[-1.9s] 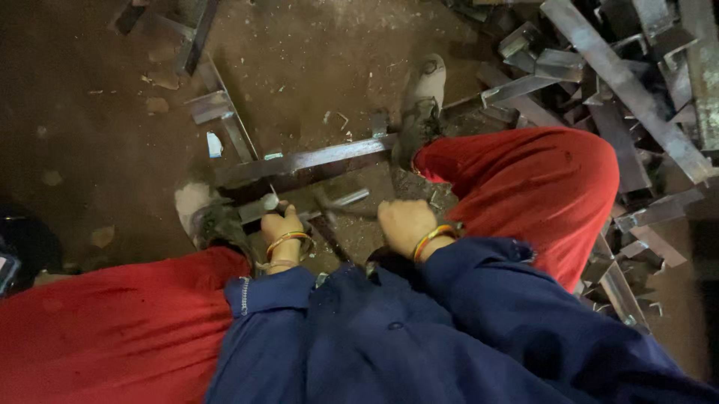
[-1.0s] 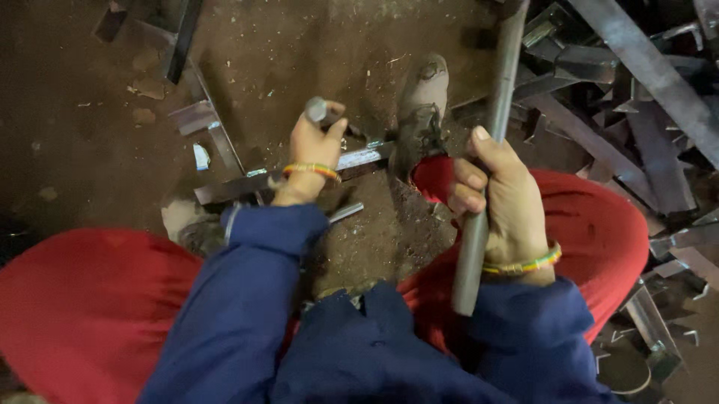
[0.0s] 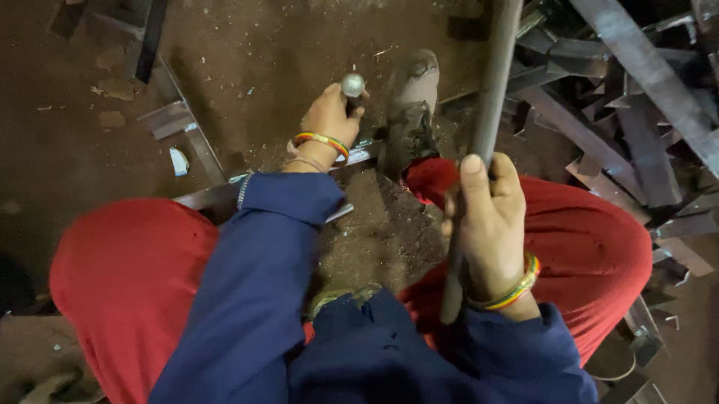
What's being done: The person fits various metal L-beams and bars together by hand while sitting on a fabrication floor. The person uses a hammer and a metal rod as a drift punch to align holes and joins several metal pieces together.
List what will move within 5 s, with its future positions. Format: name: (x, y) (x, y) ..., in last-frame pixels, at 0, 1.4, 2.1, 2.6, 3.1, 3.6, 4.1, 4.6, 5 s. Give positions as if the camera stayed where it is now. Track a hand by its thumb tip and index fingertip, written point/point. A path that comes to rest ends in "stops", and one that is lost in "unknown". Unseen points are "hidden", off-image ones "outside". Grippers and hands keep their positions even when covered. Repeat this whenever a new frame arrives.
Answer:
steel hammer with metal handle: (490, 107) (457, 118) (390, 139) (442, 117) (480, 78) (500, 88) (507, 92) (482, 94) (475, 95)
steel punch with mushroomed head: (352, 99) (344, 85) (354, 87) (348, 84) (362, 113) (342, 76) (317, 107) (329, 108) (338, 111)
long steel angle bar: (279, 177) (279, 177) (279, 177) (279, 177) (255, 202) (255, 171) stops
left hand: (360, 111)/(356, 99) (354, 94)/(343, 82) (360, 103)/(350, 81) (356, 93)/(345, 83) (372, 132)/(358, 133) (354, 85)/(344, 72) (327, 108)/(319, 96) (341, 114)/(337, 100) (347, 118)/(344, 103)
right hand: (471, 158)/(460, 169) (433, 188)/(440, 184) (392, 185)/(407, 179) (418, 188)/(426, 183) (441, 180)/(450, 166) (461, 165)/(465, 159) (470, 163)/(467, 154) (455, 167)/(451, 161) (449, 164)/(446, 158)

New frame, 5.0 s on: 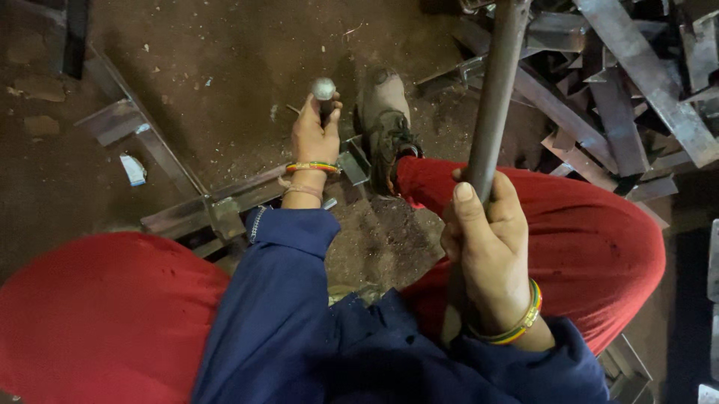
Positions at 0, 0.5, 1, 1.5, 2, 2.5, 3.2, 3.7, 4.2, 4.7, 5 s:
steel hammer with metal handle: (494, 112) (400, 139) (622, 112) (487, 162) (463, 163) (401, 165) (465, 156) (457, 154) (395, 159) (393, 157) (422, 151)
steel punch with mushroomed head: (326, 105) (342, 108) (329, 106) (326, 103) (338, 105) (356, 118) (335, 106) (346, 112) (344, 115) (346, 115) (337, 117)
left hand: (336, 113)/(333, 97) (347, 118)/(337, 101) (341, 112)/(336, 97) (339, 111)/(336, 96) (345, 113)/(340, 98) (356, 122)/(351, 101) (349, 107)/(340, 92) (355, 114)/(344, 98) (353, 117)/(340, 104) (357, 119)/(347, 105) (351, 116)/(339, 103)
right hand: (464, 185)/(457, 175) (408, 189)/(417, 183) (554, 191)/(541, 187) (471, 221)/(461, 226) (452, 220)/(445, 225) (415, 211)/(431, 209) (455, 192)/(444, 208) (448, 193)/(437, 205) (399, 202)/(405, 207) (404, 201)/(411, 207) (423, 196)/(417, 213)

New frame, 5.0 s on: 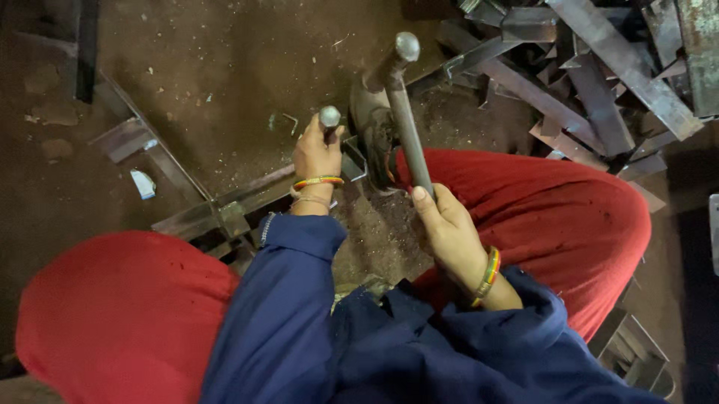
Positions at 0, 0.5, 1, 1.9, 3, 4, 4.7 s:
steel hammer with metal handle: (412, 151) (438, 142) (416, 148) (401, 189) (416, 179) (458, 174) (399, 187)
steel punch with mushroomed head: (329, 129) (339, 123) (334, 126) (348, 142) (354, 141) (352, 145) (340, 144)
left hand: (342, 126)/(328, 116) (347, 125)/(336, 112) (344, 127)/(331, 109) (353, 147)/(351, 128) (358, 143)/(358, 126) (346, 149)/(352, 127) (347, 145)/(342, 130)
right hand: (419, 193)/(416, 210) (438, 205)/(431, 211) (418, 196)/(415, 209) (419, 233)/(430, 238) (422, 227)/(425, 235) (460, 240)/(452, 248) (414, 226)/(423, 235)

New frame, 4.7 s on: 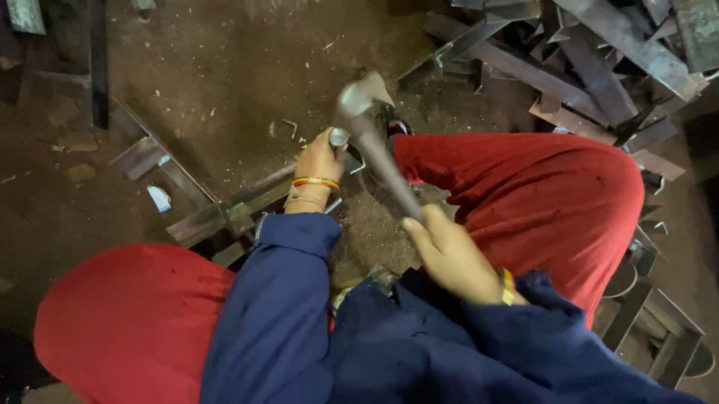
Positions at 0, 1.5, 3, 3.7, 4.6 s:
steel hammer with metal handle: (393, 180) (486, 96) (383, 120) (393, 124) (387, 93)
steel punch with mushroomed head: (337, 146) (319, 157) (311, 168) (309, 176) (323, 172)
left hand: (344, 146)/(338, 132) (332, 157)/(331, 146) (327, 164)/(312, 161) (319, 170)/(314, 159) (333, 172)/(341, 153)
right hand: (412, 216)/(423, 223) (494, 153)/(487, 168) (412, 140)/(431, 113) (407, 141)/(431, 119) (410, 112)/(436, 84)

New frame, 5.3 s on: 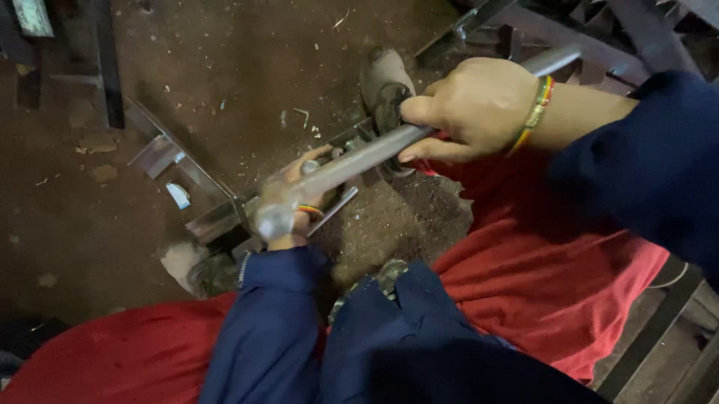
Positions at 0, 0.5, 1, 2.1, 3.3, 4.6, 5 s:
steel hammer with metal handle: (388, 147) (383, 72) (396, 59) (400, 65) (407, 83) (369, 66) (354, 72)
steel punch with mushroomed head: (312, 169) (333, 154) (308, 155) (325, 161) (358, 162) (293, 211) (270, 222)
left hand: (329, 167)/(324, 150) (347, 156)/(345, 139) (323, 140)/(316, 138) (339, 148)/(328, 140) (364, 173)/(368, 150) (302, 224)/(300, 206) (279, 231)/(279, 215)
right hand: (407, 161)/(433, 127) (408, 96)/(450, 65) (417, 84)/(455, 53) (418, 87)/(459, 54) (429, 108)/(455, 66) (388, 86)/(441, 48) (383, 92)/(428, 51)

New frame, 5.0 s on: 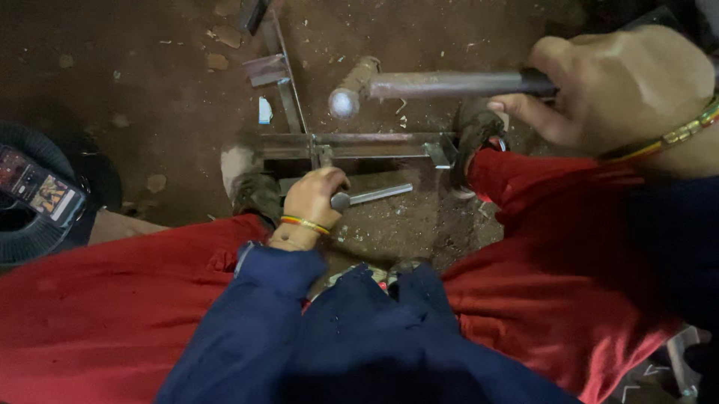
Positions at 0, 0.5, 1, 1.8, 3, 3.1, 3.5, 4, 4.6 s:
steel hammer with metal handle: (489, 83) (482, 84) (484, 81) (439, 64) (420, 112) (395, 152) (447, 102) (409, 126) (375, 143)
steel punch with mushroomed head: (335, 189) (304, 155) (318, 134) (322, 124) stops
left hand: (338, 200)/(345, 186) (314, 157)/(318, 140) (320, 140)/(327, 128) (328, 132)/(322, 117) (328, 142)/(332, 127) stops
right hand: (507, 108)/(562, 89) (493, 110)/(550, 88) (489, 104)/(545, 84) (466, 123)/(466, 155) (434, 171)/(441, 182) (417, 179)/(433, 193) (457, 159)/(453, 177) (422, 179)/(432, 187) (402, 182)/(421, 195)

